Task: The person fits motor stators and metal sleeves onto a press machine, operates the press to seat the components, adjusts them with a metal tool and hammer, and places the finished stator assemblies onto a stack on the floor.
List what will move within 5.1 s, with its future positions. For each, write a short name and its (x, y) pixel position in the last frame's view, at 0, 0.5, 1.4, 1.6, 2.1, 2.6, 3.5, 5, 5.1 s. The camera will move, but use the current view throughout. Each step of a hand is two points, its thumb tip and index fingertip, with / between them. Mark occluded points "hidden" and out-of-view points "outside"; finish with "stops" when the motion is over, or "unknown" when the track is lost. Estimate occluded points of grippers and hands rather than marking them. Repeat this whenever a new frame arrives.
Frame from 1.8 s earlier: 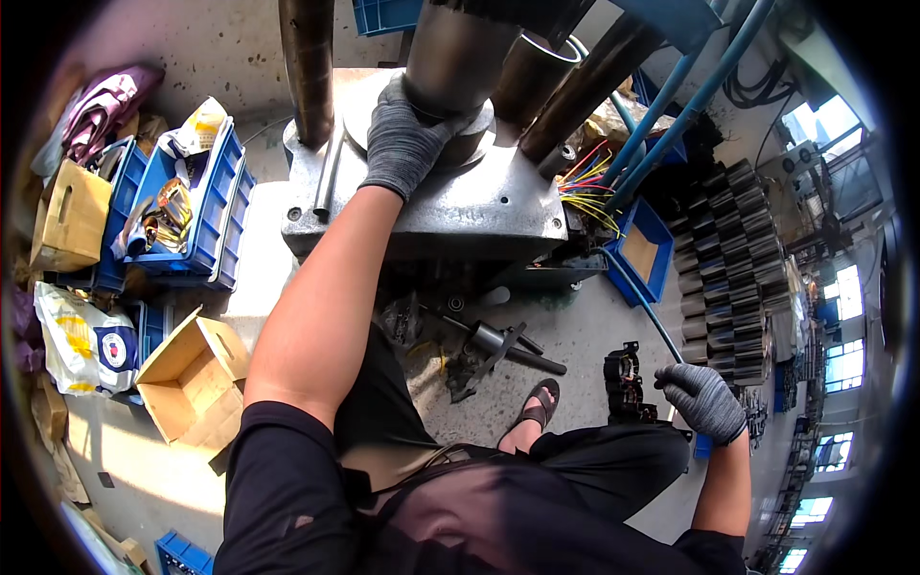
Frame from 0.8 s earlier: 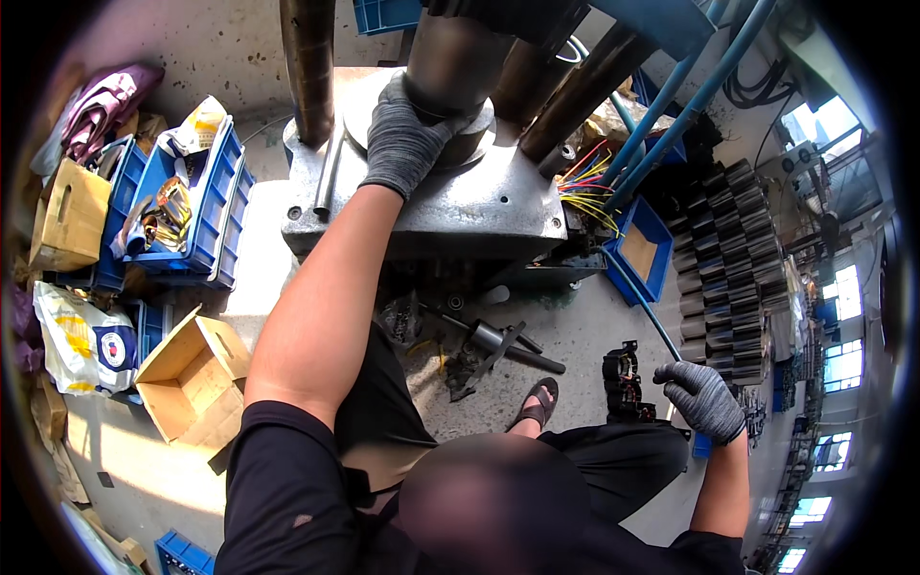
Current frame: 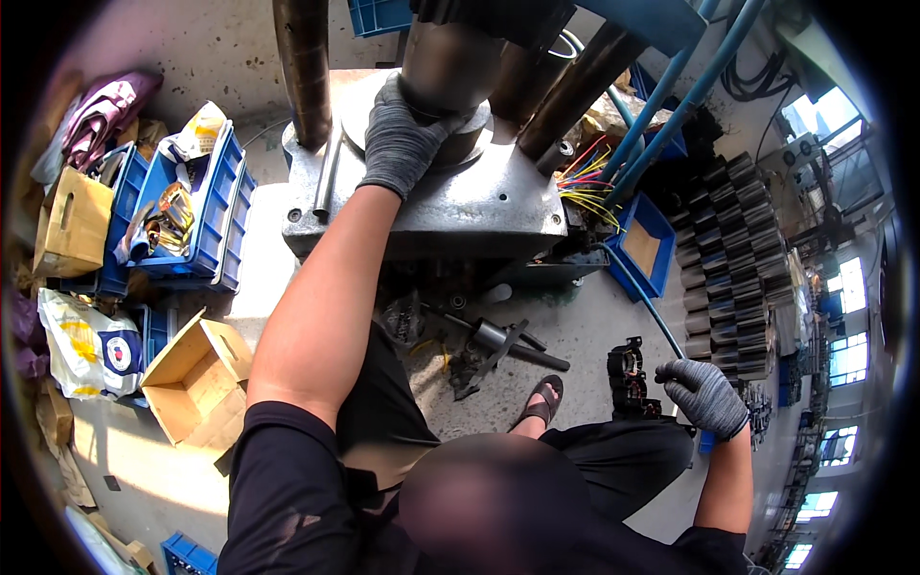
steel cylindrical sleeve: (448, 68) (447, 71) (445, 75) (453, 72) (446, 71) (446, 69) (451, 74) (506, 165) (534, 198)
black finned motor stator with wires: (486, 16) (486, 16) (486, 16) (486, 16) (486, 16) (486, 16) outside (615, 215) (625, 269)
blue press lever with ball knob: (650, 306) (670, 299) (696, 244) (695, 228) (688, 227) (687, 227) (679, 292) (689, 313) (689, 313)
left hand: (467, 119)/(415, 85) (464, 120)/(414, 86) (453, 121)/(411, 89) (462, 109)/(428, 64) (512, 108)/(462, 36) (515, 109)/(495, 74) (461, 103)/(454, 99) (432, 95)/(443, 107) (477, 114)/(489, 112)
right hand: (670, 387)/(665, 373) (729, 319)/(730, 298) (780, 204)/(783, 181) (772, 170)/(772, 150) (767, 162)/(766, 146) (761, 160)/(759, 145) (735, 314)/(738, 293) (631, 189)/(591, 174) (635, 247)/(607, 221)

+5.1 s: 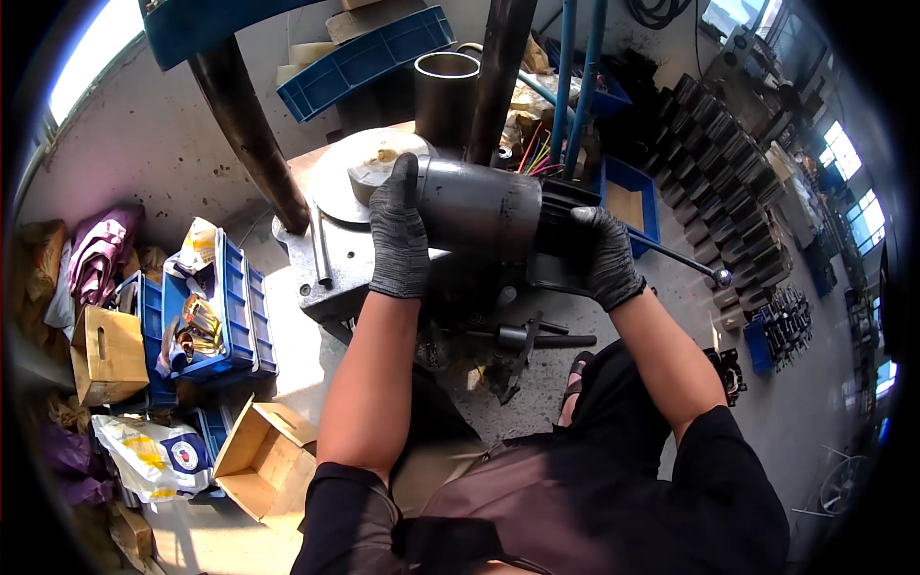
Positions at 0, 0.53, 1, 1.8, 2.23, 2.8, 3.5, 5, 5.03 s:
steel cylindrical sleeve: (477, 208) (487, 248) (488, 252) (506, 244) (501, 240) (482, 238) (471, 231) (481, 234) (481, 234)
black finned motor stator with wires: (566, 234) (549, 289) (548, 291) (567, 291) (549, 290) (549, 277) (583, 308) (543, 279) (545, 281)
left hand: (405, 162)/(417, 154) (467, 181)/(441, 183) (463, 181)/(446, 188) (465, 174)/(449, 172) (472, 170)/(449, 157) (469, 171)/(431, 157) (454, 159)/(431, 161) (435, 160)/(430, 160) (435, 160)/(430, 160)
right hand: (576, 211)/(549, 199) (560, 254)/(543, 257) (563, 258)/(546, 261) (587, 272)/(558, 266) (569, 255)/(552, 254) (555, 253)/(539, 249) (586, 285)/(568, 285) (562, 255)/(551, 255) (559, 261)/(547, 259)

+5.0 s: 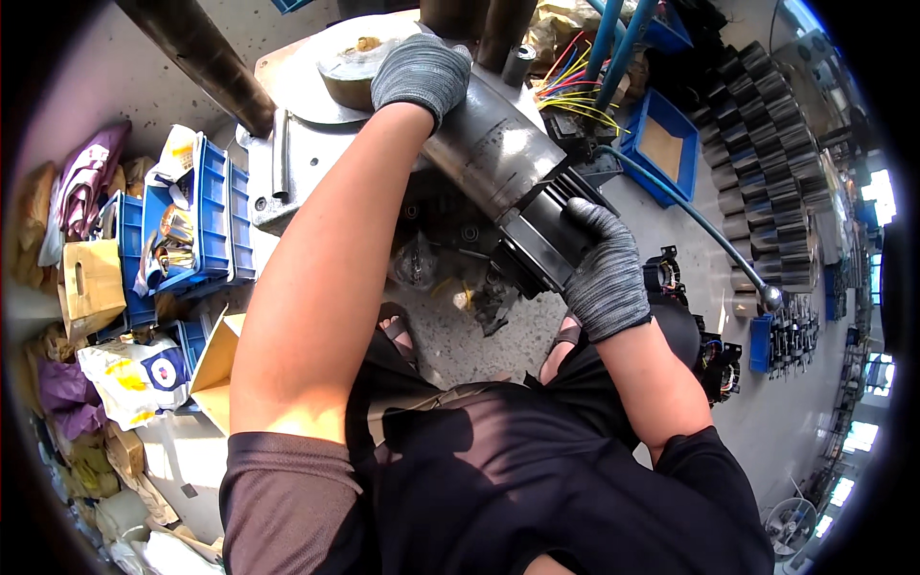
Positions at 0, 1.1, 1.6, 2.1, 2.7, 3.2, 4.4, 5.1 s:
steel cylindrical sleeve: (489, 147) (480, 138) (469, 143) (452, 116) (372, 6) (345, 9) outside outside
black finned motor stator with wires: (552, 230) (514, 326) (515, 327) (515, 327) (515, 327) (515, 327) (526, 306) (563, 216)
left hand: (442, 52)/(437, 52) (461, 45)/(435, 46) (434, 58)/(419, 61) (435, 116)/(453, 134) (381, 30)/(442, 25) (387, 67)/(400, 76) (444, 150)/(442, 135) (498, 198)/(502, 182)
right hand: (577, 205)/(563, 198) (493, 316)/(509, 314) (518, 167)/(522, 141) (490, 131)/(490, 113) outside (423, 70)/(413, 33) (548, 300)/(541, 280) (591, 217)/(597, 176)

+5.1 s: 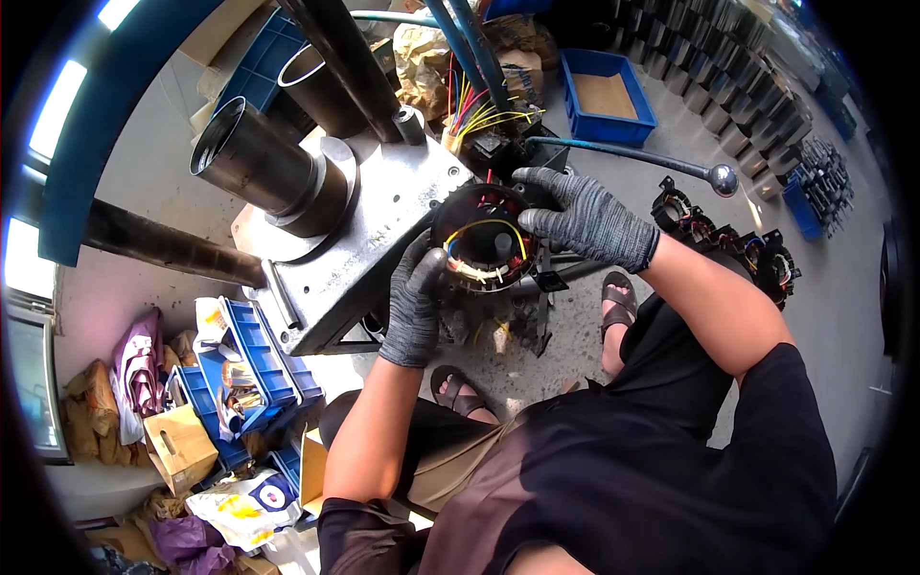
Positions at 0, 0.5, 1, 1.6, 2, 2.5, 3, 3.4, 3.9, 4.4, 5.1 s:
black finned motor stator with wires: (484, 240) (469, 216) (483, 210) (467, 242) (432, 251) (389, 258) (377, 275) (357, 270) (354, 272) (424, 274) (371, 225)
left hand: (439, 251)/(448, 231) (429, 242)/(440, 228) (435, 243)/(431, 212) (422, 259)/(455, 225) (429, 272)/(428, 217) (415, 336)/(346, 214) (441, 324)/(314, 242) (431, 348)/(307, 238) (423, 342)/(308, 247) (362, 320)/(367, 271) (345, 261)/(325, 219)
right hand: (524, 220)/(517, 179) (503, 231)/(509, 159) (508, 204)/(509, 156) (496, 238)/(457, 201) (506, 284)/(458, 217) (542, 213)/(514, 165) (528, 221)/(483, 189) (504, 220)/(477, 182) (483, 224)/(458, 187) (483, 249)/(472, 225) (482, 199)/(460, 159)

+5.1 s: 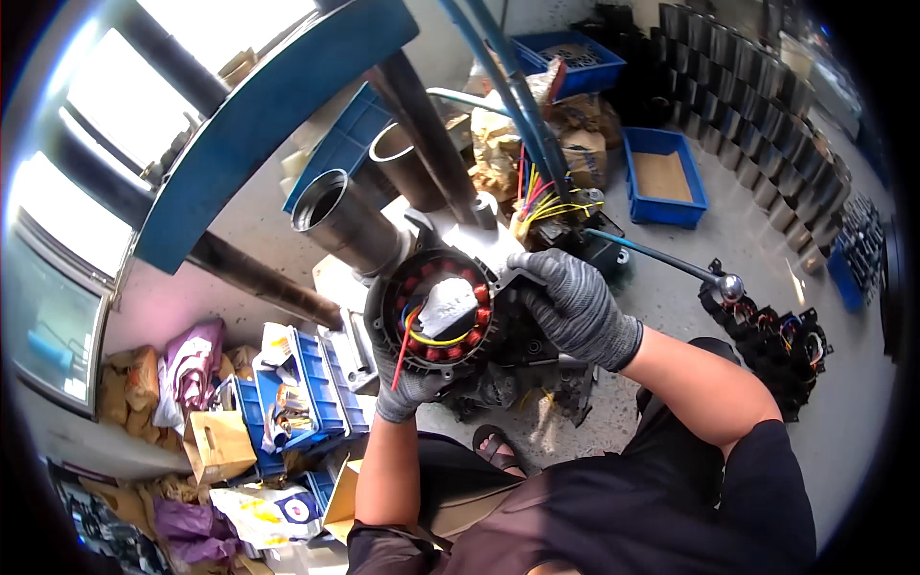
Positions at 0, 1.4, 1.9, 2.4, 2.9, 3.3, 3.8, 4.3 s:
black finned motor stator with wires: (436, 310) (314, 176) (306, 183) (319, 176) (311, 187) (309, 190) (322, 189) (325, 190)
left hand: (411, 332)/(395, 292) (279, 205)/(275, 176) (263, 201)/(269, 175) (291, 180)/(285, 168) (254, 182)/(266, 167) (254, 189)/(267, 169) (266, 194)/(279, 178) (277, 186)/(286, 176)
right hand: (523, 295)/(507, 262) (353, 142)/(355, 131) (314, 142)/(305, 135) (344, 160)/(336, 137) (313, 126)/(317, 140) (307, 137)/(317, 147) (329, 152)/(353, 147) (336, 136)/(347, 150)

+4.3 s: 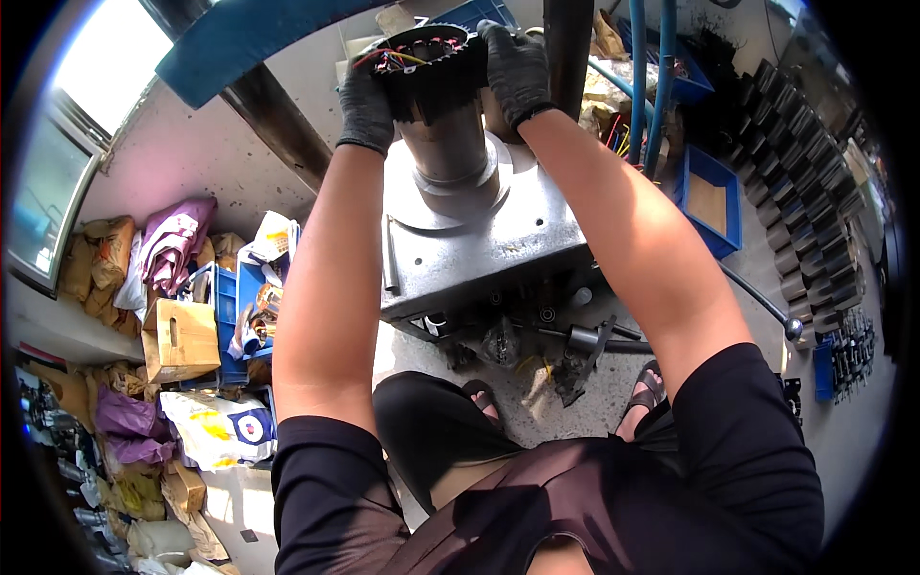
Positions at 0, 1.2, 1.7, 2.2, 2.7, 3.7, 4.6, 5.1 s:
steel cylindrical sleeve: (447, 147) (447, 147) (447, 147) (443, 151) (438, 134) (445, 130) stops
black finned motor stator with wires: (427, 75) (406, 80) (427, 78) stops
blue press lever with ball knob: (745, 285) (785, 296) (748, 279) (714, 308) (686, 290) (676, 288) (673, 284) (671, 275)
left hand: (372, 50)/(387, 43) (400, 56)/(387, 57) (429, 43)/(416, 46) (437, 187)/(399, 173) (457, 170)/(408, 154) (458, 172)/(418, 158) stops
right hand: (483, 23)/(481, 43) (746, 297)/(749, 262) (720, 309)/(717, 291) (703, 382)/(712, 375) (715, 371)/(723, 364) (723, 368)/(733, 368) (735, 367)/(728, 352) (737, 352)/(733, 337)

